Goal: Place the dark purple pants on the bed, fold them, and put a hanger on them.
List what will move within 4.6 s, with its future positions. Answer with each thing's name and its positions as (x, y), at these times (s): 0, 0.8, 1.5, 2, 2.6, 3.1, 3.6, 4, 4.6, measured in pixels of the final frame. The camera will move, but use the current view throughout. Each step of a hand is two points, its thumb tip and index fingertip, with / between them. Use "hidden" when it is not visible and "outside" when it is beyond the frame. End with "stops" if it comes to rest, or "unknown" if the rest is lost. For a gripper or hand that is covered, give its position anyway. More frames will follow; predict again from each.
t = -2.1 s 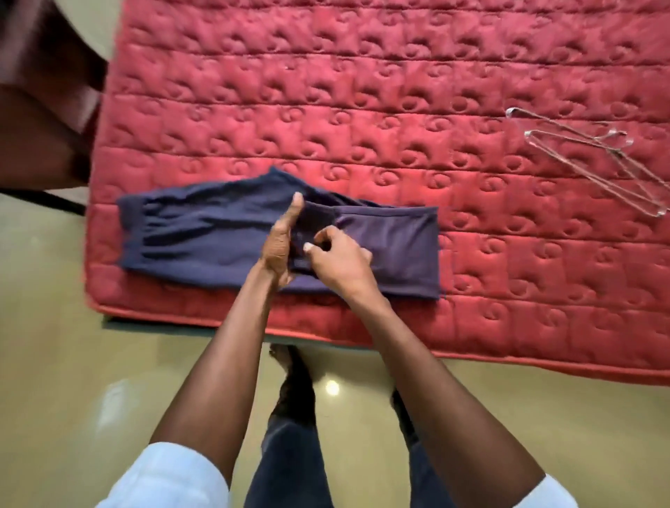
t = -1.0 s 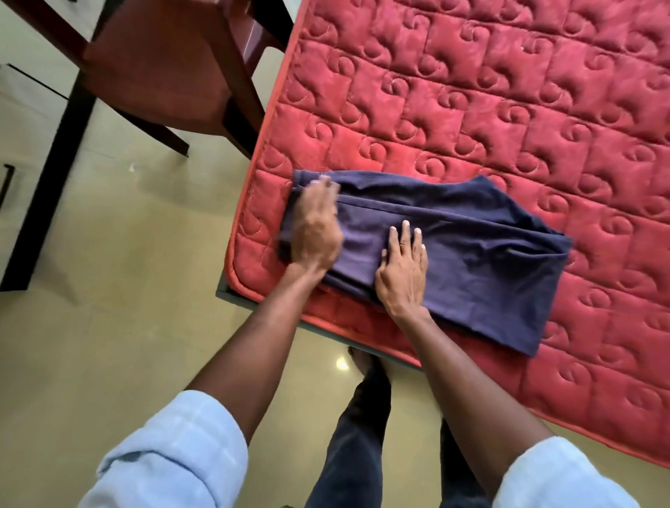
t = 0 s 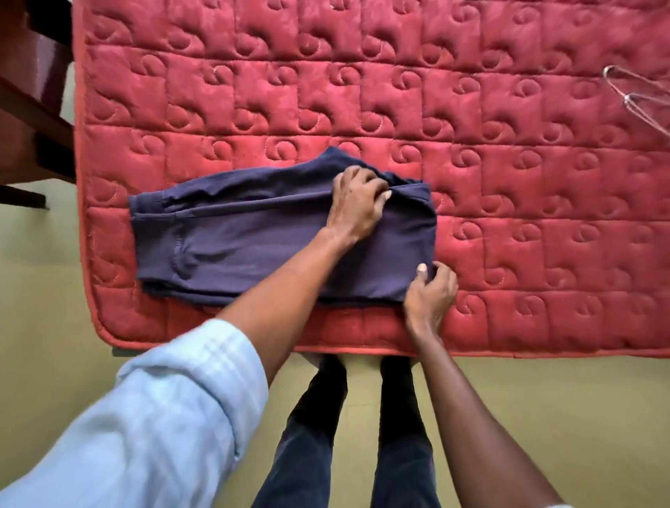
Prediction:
dark purple pants: (288, 233) (303, 217) (296, 211) (294, 208) (289, 227) (290, 235) (288, 237) (302, 244) (521, 242)
left hand: (385, 192)/(381, 188) (424, 175)/(414, 177) (435, 148)/(425, 158) (432, 195)/(420, 189) (426, 171)/(418, 167) (372, 209)/(371, 195) (336, 236)/(315, 206) (356, 244)/(338, 215) (596, 262)/(569, 233)
right hand: (422, 268)/(431, 266) (428, 299)/(432, 302) (425, 299)/(428, 304) (426, 299)/(430, 304) (431, 303)/(432, 305) (416, 246)/(417, 235) (419, 229)/(432, 234) (412, 237)/(418, 228) (654, 241)/(662, 233)

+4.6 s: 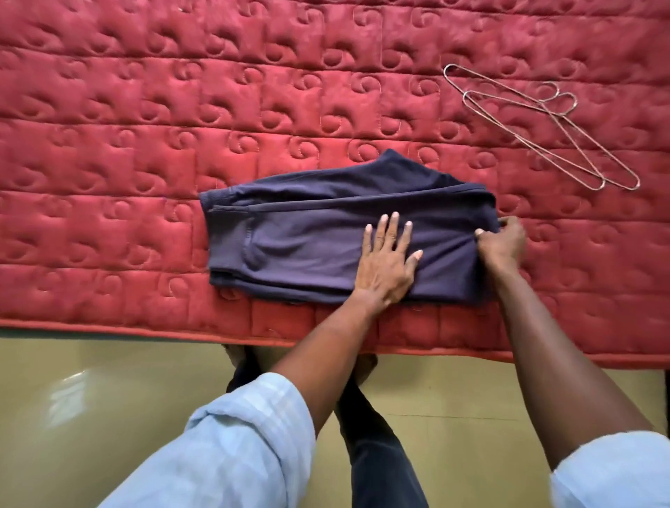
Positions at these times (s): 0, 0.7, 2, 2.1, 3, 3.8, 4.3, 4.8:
silver wire hanger: (529, 110) (529, 110) (529, 110) (506, 119) (533, 146) (464, 235) (478, 243) (476, 251)
left hand: (416, 253)/(404, 226) (303, 246)/(288, 216) (514, 208)/(519, 172) (513, 210)/(512, 174) (511, 182)/(516, 172) (459, 247)/(460, 240) (501, 239)/(476, 229) (490, 240)/(478, 218)
right hand: (485, 235)/(497, 228) (361, 246)/(374, 221) (623, 152)/(624, 141) (611, 153)/(611, 148) (569, 195)/(567, 195) (518, 234)/(512, 240) (508, 238)/(515, 244) (505, 251)/(503, 245)

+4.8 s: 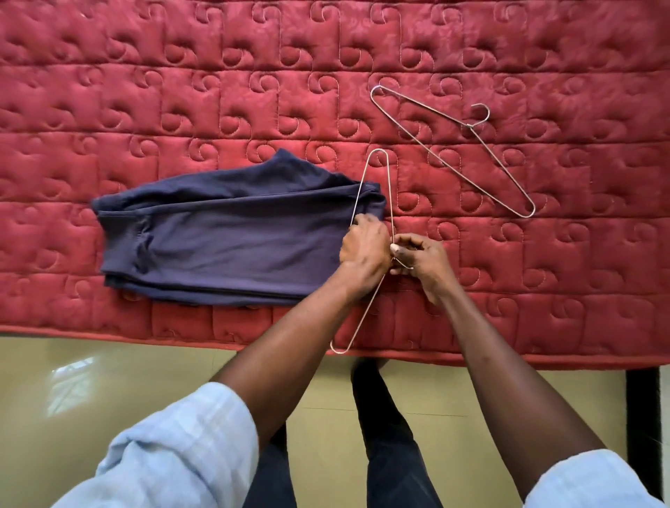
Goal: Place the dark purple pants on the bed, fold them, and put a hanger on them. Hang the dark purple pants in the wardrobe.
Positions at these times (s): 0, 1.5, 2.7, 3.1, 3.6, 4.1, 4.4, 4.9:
dark purple pants: (241, 236) (172, 236) (164, 232) (163, 233) (121, 248) outside outside outside
silver wire hanger: (372, 249) (248, 242) (240, 233) (245, 244) (122, 239) hidden hidden hidden
left hand: (375, 239)/(368, 217) (93, 229)/(73, 188) (209, 233)/(207, 200) (211, 232)/(208, 200) (145, 247)/(128, 217) outside unknown
right hand: (392, 250)/(389, 244) (270, 231)/(288, 233) (258, 223)/(250, 230) (269, 237)/(254, 241) (149, 216)/(124, 238) unknown

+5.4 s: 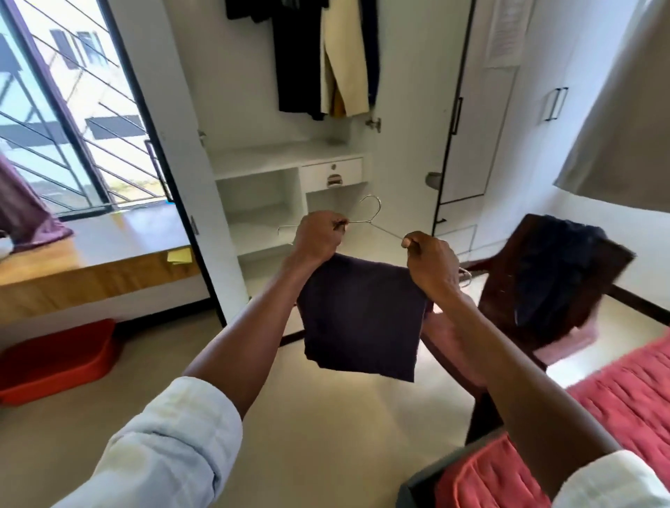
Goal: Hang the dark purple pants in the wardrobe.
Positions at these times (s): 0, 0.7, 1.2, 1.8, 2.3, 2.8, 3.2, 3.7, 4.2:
dark purple pants: (364, 316) (309, 138) (255, 56) outside outside outside outside outside outside
silver wire hanger: (368, 239) (297, 97) outside outside outside outside outside outside hidden
left hand: (343, 224)/(346, 229) (279, 87)/(282, 91) (260, 35)/(245, 23) outside outside outside outside (236, 6)/outside (259, 93)/(252, 78)
right hand: (417, 242)/(404, 241) (338, 103)/(336, 105) (273, 1)/(275, 2) outside outside outside outside outside (280, 91)/(275, 92)

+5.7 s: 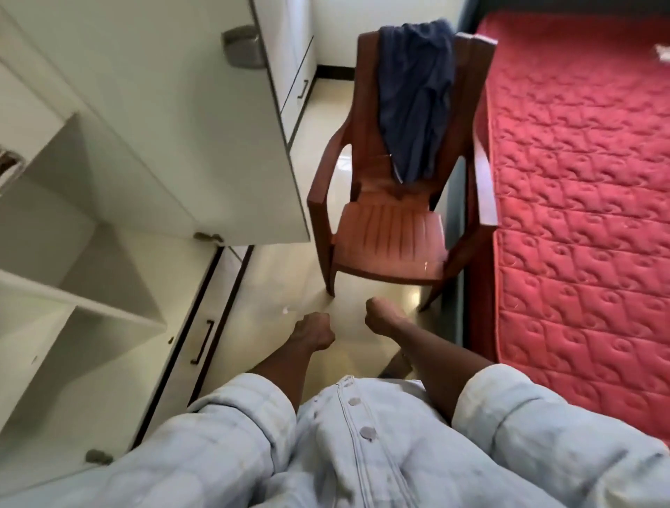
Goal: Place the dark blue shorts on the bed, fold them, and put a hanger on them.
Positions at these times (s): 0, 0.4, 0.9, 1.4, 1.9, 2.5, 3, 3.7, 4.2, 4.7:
dark blue shorts: (415, 94) (415, 94) (415, 94) (412, 94) (414, 85) (419, 108) (425, 148) (413, 287) (488, 366) outside
left hand: (323, 334)/(323, 329) (402, 242)/(396, 232) (411, 115)/(403, 111) (397, 17)/(382, 29) (399, 7)/(399, 8) (421, 45)/(432, 29) (458, 61)/(474, 37) (373, 239)/(357, 229) (477, 343)/(465, 326) outside
right hand: (375, 315)/(374, 317) (452, 229)/(447, 229) (460, 121)/(460, 122) (445, 20)/(452, 20) (454, 21)/(453, 14) (449, 93)/(456, 87) (455, 159)/(499, 125) (539, 270)/(538, 255) outside outside

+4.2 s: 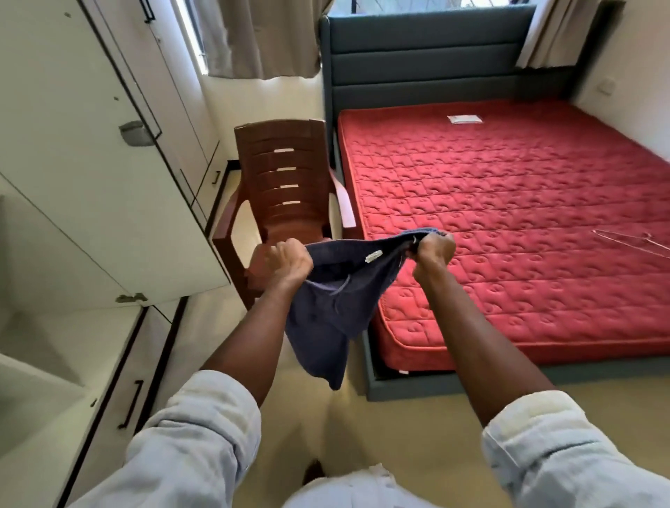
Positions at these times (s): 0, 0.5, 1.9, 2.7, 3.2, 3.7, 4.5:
dark blue shorts: (340, 299) (505, 310) (621, 287) (638, 279) (636, 283) (637, 319) (646, 320)
left hand: (294, 256)/(292, 254) (466, 278)/(450, 237) (627, 221)/(606, 219) (639, 228)/(639, 222) (628, 222)/(629, 220) (669, 268)/(669, 263) outside
right hand: (433, 240)/(429, 229) outside outside outside outside outside outside

